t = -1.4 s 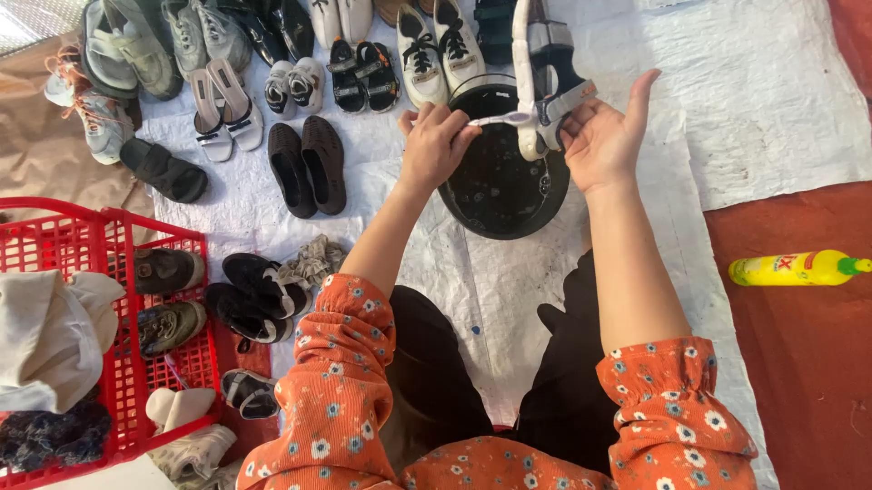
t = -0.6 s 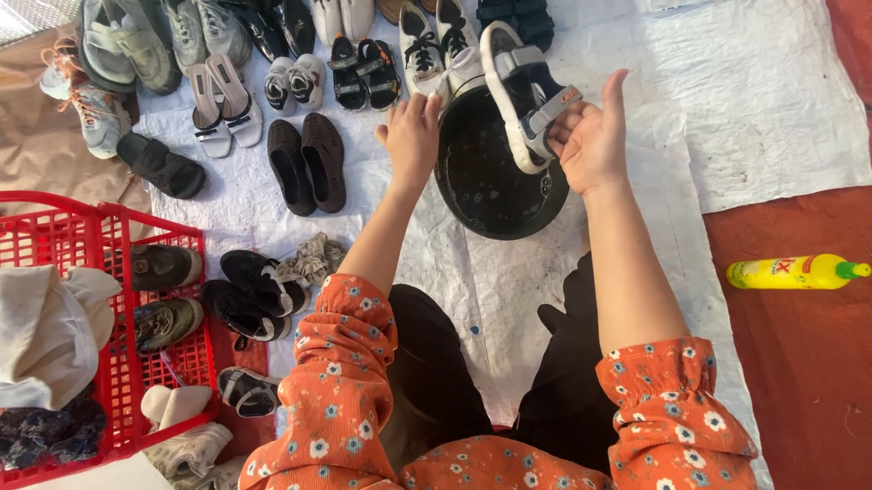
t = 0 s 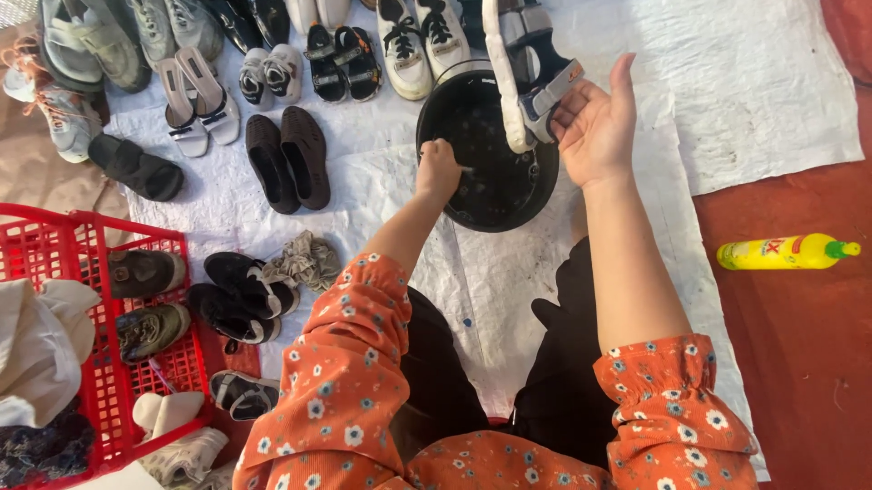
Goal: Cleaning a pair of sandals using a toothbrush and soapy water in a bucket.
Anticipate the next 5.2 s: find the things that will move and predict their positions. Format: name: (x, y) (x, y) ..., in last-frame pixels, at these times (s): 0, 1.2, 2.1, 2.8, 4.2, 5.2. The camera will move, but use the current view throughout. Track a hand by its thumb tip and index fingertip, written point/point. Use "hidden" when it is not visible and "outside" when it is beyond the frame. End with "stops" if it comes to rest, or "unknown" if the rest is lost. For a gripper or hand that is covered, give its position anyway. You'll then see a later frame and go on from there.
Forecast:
gray and black sandal with white sole: (526, 71) (529, 77) (538, 72) (523, 70) (496, 103) (530, 94)
white and purple toothbrush: (463, 169) (478, 124) (479, 136) (466, 112) (458, 130) hidden
left hand: (443, 166)/(439, 167) (464, 131)/(452, 130) (462, 139)/(446, 138) (454, 124)/(437, 144) (448, 138)/(457, 158) (458, 189)/(451, 194)
right hand: (631, 59)/(557, 78) (624, 63)/(562, 90) (640, 65)/(570, 87) (621, 59)/(559, 82) (486, 153)/(524, 108) (537, 121)/(575, 99)

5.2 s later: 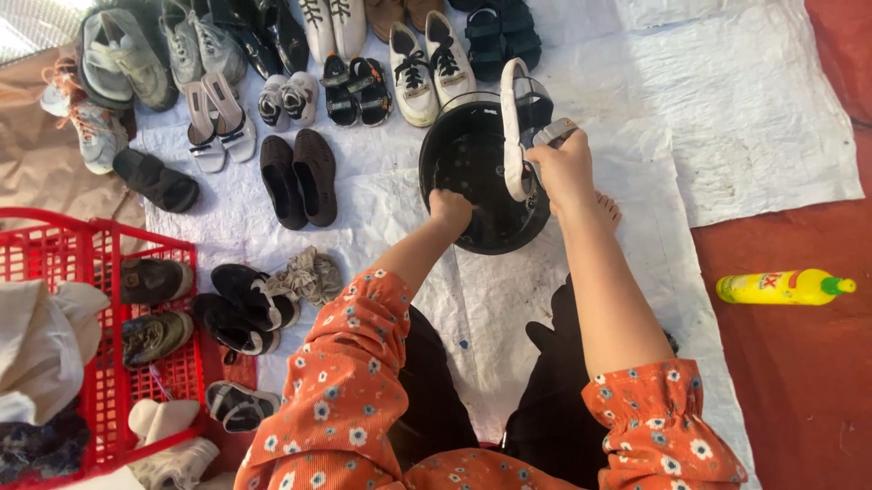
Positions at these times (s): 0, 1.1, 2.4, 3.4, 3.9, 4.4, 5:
gray and black sandal with white sole: (527, 128) (520, 117) (528, 97) (536, 115) (539, 95) (549, 94) (561, 85)
white and purple toothbrush: hidden (433, 189) (471, 158) (473, 159) (480, 176) (489, 175) (521, 147)
left hand: (461, 214)/(454, 218) (419, 187)/(412, 186) (466, 157)/(425, 162) (469, 159)/(438, 156) (465, 172)/(462, 181) (474, 176)/(468, 184) (506, 154)/(502, 172)
right hand: (532, 153)/(570, 134) (506, 148)/(541, 126) (534, 120)/(539, 117) (554, 115)/(561, 123) (553, 118)/(559, 102) (586, 118)/(590, 108) (592, 117)/(594, 107)

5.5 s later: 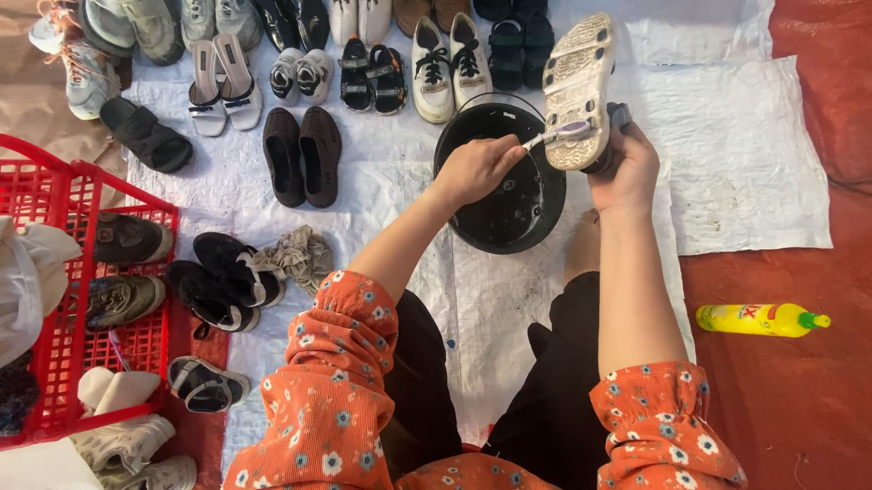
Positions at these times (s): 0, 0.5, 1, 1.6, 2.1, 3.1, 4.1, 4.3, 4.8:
gray and black sandal with white sole: (579, 93) (573, 95) (572, 103) (567, 147) (555, 152) (544, 145) (548, 136) (550, 138) (567, 130)
white and purple toothbrush: (538, 139) (539, 138) (477, 185) (490, 197) (487, 120) (496, 139) (495, 146) (491, 132) (465, 180)
left hand: (522, 141)/(511, 163) (524, 142)/(514, 160) (464, 184)/(453, 188) (477, 181)/(473, 184) (473, 129)/(458, 133) (481, 140)/(468, 141) (482, 144)/(468, 146) (477, 134)/(467, 136) (448, 174)/(450, 176)
right hand: (610, 124)/(612, 115) (609, 125)/(608, 107) (607, 118)/(605, 122) (579, 136)/(593, 103) (582, 129)/(604, 96) (574, 121)/(618, 86) (579, 118)/(620, 81) (581, 118)/(624, 81) (591, 117)/(625, 83)

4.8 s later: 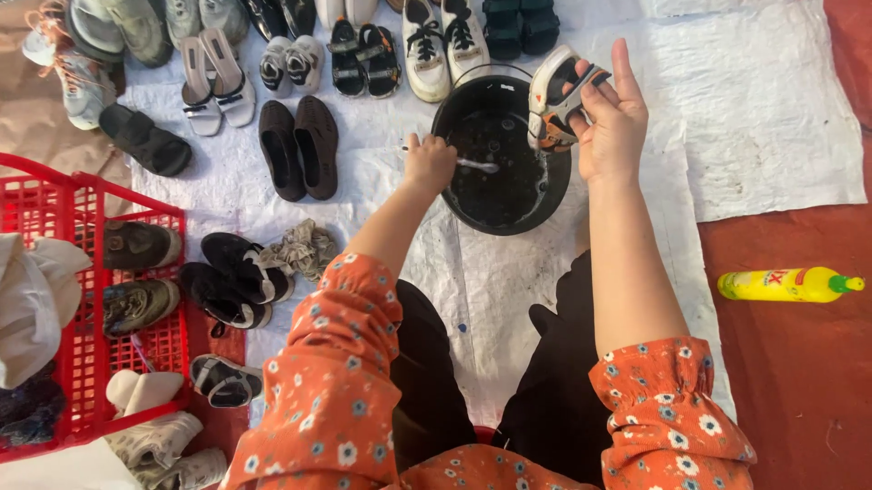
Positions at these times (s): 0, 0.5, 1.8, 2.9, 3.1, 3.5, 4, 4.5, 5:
gray and black sandal with white sole: (559, 101) (552, 126) (498, 117) (545, 129) (543, 125) (515, 122) (514, 118) (507, 98) (496, 102)
white and purple toothbrush: (462, 162) (488, 185) (488, 117) (494, 204) (488, 173) (487, 129) (496, 129) (503, 116) (491, 114)
left hand: (443, 157)/(447, 159) (469, 175)/(468, 187) (480, 132)/(468, 136) (477, 203)/(475, 210) (467, 185)/(466, 189) (463, 154)/(459, 160) (474, 165)/(465, 172) (484, 151)/(475, 157) (468, 150)/(467, 155)
right hand: (582, 85)/(618, 43) (614, 80)/(609, 67) (583, 67)/(601, 63) (649, 68)/(657, 80) (651, 72)/(654, 77) (623, 74)/(594, 72) (626, 74)/(601, 67) (614, 70)/(585, 70) (601, 67)/(580, 59)

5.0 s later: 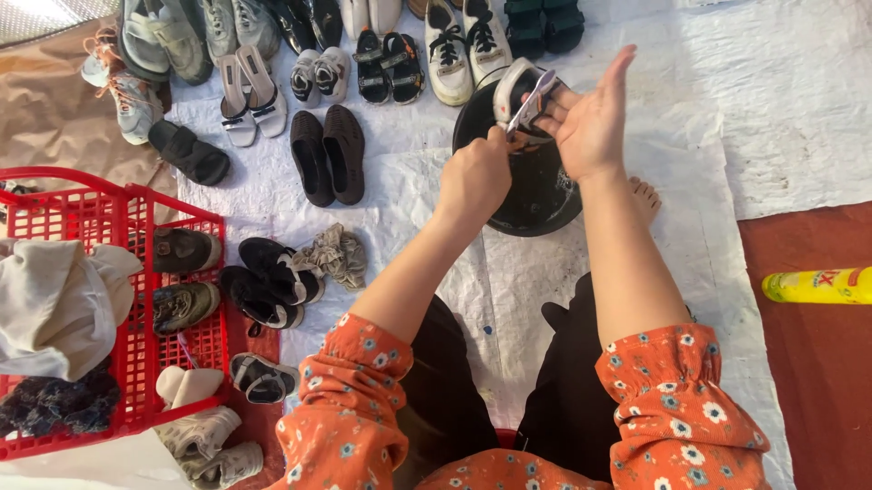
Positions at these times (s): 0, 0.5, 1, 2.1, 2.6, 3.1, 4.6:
gray and black sandal with white sole: (525, 102) (559, 100) (578, 120) (564, 130) (566, 117) (575, 111) (595, 126)
white and purple toothbrush: (520, 114) (512, 149) (497, 157) (548, 137) (529, 129) (541, 134) (497, 124)
left hand: (496, 151)/(496, 155) (495, 173)/(489, 184) (477, 170)/(478, 171) (536, 171)/(520, 180) (518, 159)/(507, 171) (523, 156)/(508, 162) (482, 141)/(474, 155)
right hand: (633, 63)/(612, 55) (623, 60)/(652, 50) (601, 103)/(651, 40) (623, 112)/(650, 28) (634, 106)/(665, 20) (641, 105)/(672, 14) (668, 77)/(653, 53)

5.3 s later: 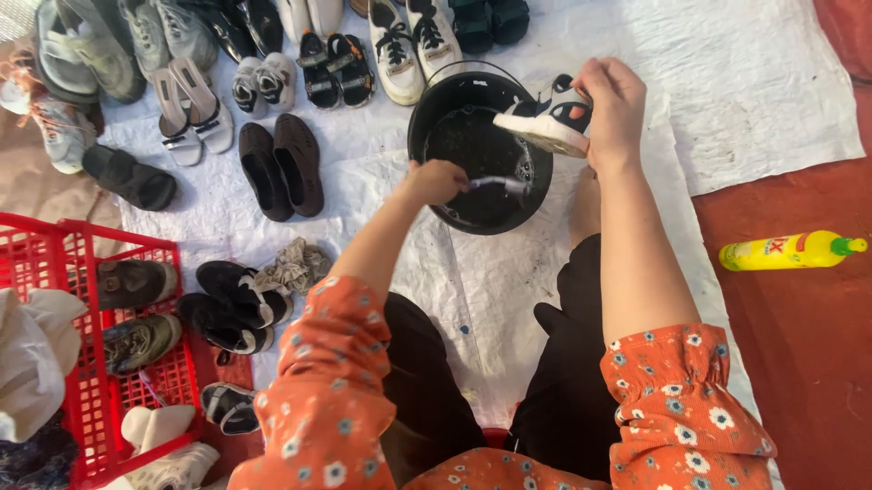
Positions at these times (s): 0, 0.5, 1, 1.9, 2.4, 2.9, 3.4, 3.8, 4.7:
gray and black sandal with white sole: (548, 120) (509, 142) (513, 141) (499, 117) (489, 137) (478, 162) (477, 168) (481, 163) (542, 106)
white and purple toothbrush: (481, 181) (488, 120) (451, 118) (473, 89) (476, 90) (482, 123) (477, 135) (473, 125) hidden
left hand: (459, 184)/(469, 190) (449, 130)/(463, 124) (413, 123)/(425, 121) (480, 118)/(471, 123) (467, 121)/(471, 126) (472, 142)/(483, 139) (480, 147)/(501, 138) (485, 139)/(502, 119) (465, 208)/(472, 199)
right hand: (589, 62)/(577, 87) (561, 59)/(523, 52) (556, 54)/(519, 65) (568, 58)/(559, 60) (515, 96)/(516, 74) (502, 179)/(472, 86) (494, 193)/(481, 83) (498, 188)/(502, 63) (563, 146)/(577, 78)

